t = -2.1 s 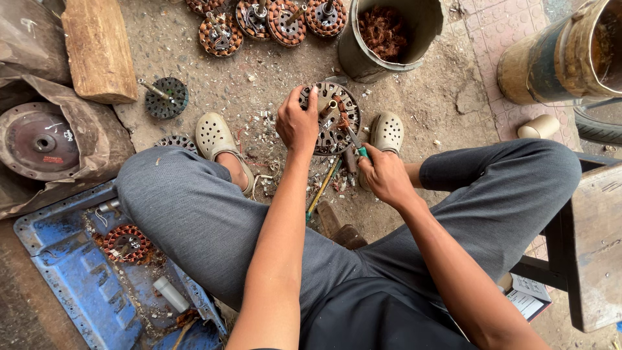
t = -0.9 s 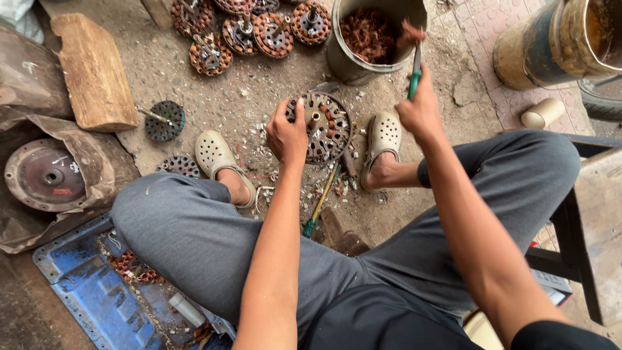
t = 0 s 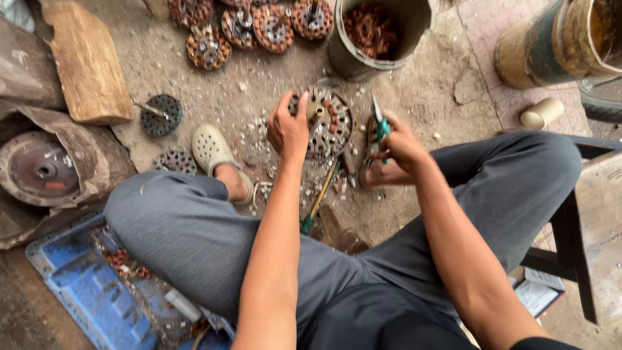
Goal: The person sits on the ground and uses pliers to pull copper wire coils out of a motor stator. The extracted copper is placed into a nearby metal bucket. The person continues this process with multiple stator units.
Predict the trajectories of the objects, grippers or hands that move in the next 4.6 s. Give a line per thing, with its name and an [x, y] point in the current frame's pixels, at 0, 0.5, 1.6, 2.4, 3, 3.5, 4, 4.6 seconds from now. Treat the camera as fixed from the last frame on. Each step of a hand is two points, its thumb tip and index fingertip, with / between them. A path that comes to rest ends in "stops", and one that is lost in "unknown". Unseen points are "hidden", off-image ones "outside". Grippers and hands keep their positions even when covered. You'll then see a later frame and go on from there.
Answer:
green-handled pliers: [381, 124] [363, 166] [358, 160] [348, 162] [349, 165] [344, 153] [336, 148] [331, 136]
round slotted motor stator: [320, 122] [322, 126] [322, 125] [319, 134] [324, 134] [323, 128] stops
left hand: [304, 93]/[292, 92] [317, 100]/[302, 95] [316, 101]/[303, 97] [309, 107]/[297, 100] [315, 105]/[301, 101] [315, 100]/[303, 95] [315, 98]/[302, 89] [316, 94]/[304, 90]
right hand: [384, 146]/[376, 113] [365, 188]/[357, 157] [370, 176]/[363, 160] [368, 182]/[367, 171] [362, 184]/[361, 179] [356, 169]/[353, 154] [346, 158]/[333, 136] [344, 141]/[327, 117]

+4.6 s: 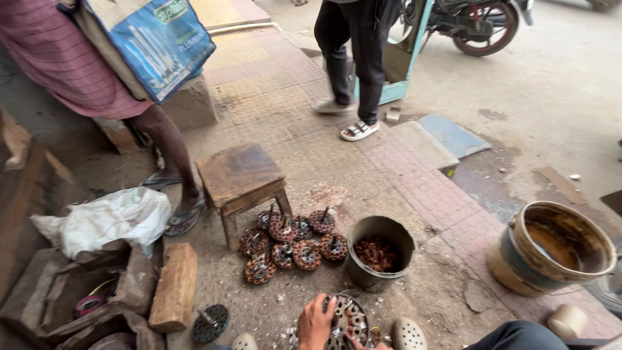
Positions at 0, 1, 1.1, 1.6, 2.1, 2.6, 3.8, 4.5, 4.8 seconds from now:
green-handled pliers: [352, 340] hidden hidden [375, 343] [377, 336] [377, 340] outside [376, 335] [375, 338]
round slotted motor stator: [342, 325] [329, 308] [335, 303] [345, 311] [350, 310] [348, 312] [346, 321] [347, 308] [346, 309]
left hand: [332, 298]/[324, 297] [318, 294]/[321, 279] [324, 282]/[316, 277] [336, 287]/[326, 285] [340, 287]/[330, 285] [335, 287]/[317, 281] [325, 295]/[320, 299] [327, 286]/[323, 290] [326, 287]/[322, 290]
right hand: [364, 345]/[346, 322] [360, 349]/[343, 316] [363, 343]/[349, 312] outside outside/[386, 326] outside/[391, 338] outside outside/[386, 328] outside/[391, 342]

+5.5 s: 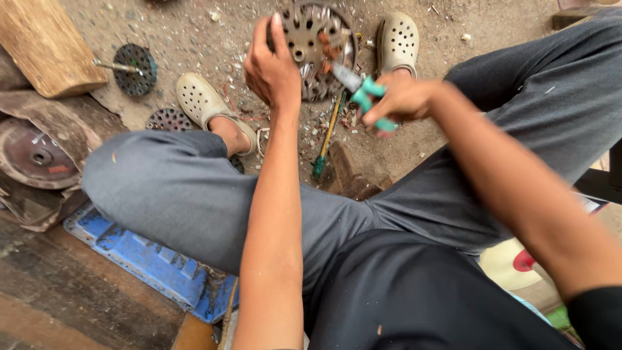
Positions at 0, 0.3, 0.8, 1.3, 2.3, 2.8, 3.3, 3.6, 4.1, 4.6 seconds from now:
green-handled pliers: [360, 90] [354, 96] [359, 150] outside [342, 109] [341, 104] [351, 123] [377, 96] outside [401, 2]
copper wire coil: [328, 65] [323, 67] [334, 108] hidden hidden hidden hidden hidden outside outside
left hand: [272, 22]/[271, 19] [271, 22]/[271, 21] [270, 23]/[267, 22] [266, 14]/[264, 19] [271, 7]/[270, 11] [275, 13]/[279, 20] [273, 12]/[275, 15] [269, 6]/[273, 10] stops
right hand: [359, 118]/[357, 117] [358, 121]/[359, 120] [355, 176]/[354, 174] [405, 7]/outside [357, 121]/[338, 104] [344, 109]/[338, 113] [352, 127]/[344, 132] [371, 106]/[369, 107] [427, 7]/outside [398, 30]/outside

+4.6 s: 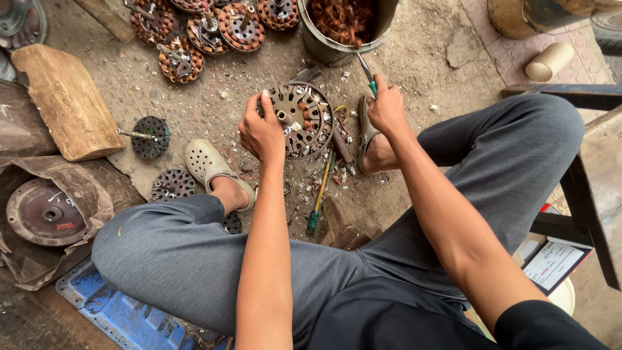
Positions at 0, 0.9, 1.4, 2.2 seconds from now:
green-handled pliers: [370, 80] [372, 77] [381, 31] [349, 138]
right hand: [370, 100]/[377, 74] [375, 90]/[374, 70] [386, 54]/[390, 38] [358, 157]/[351, 141]

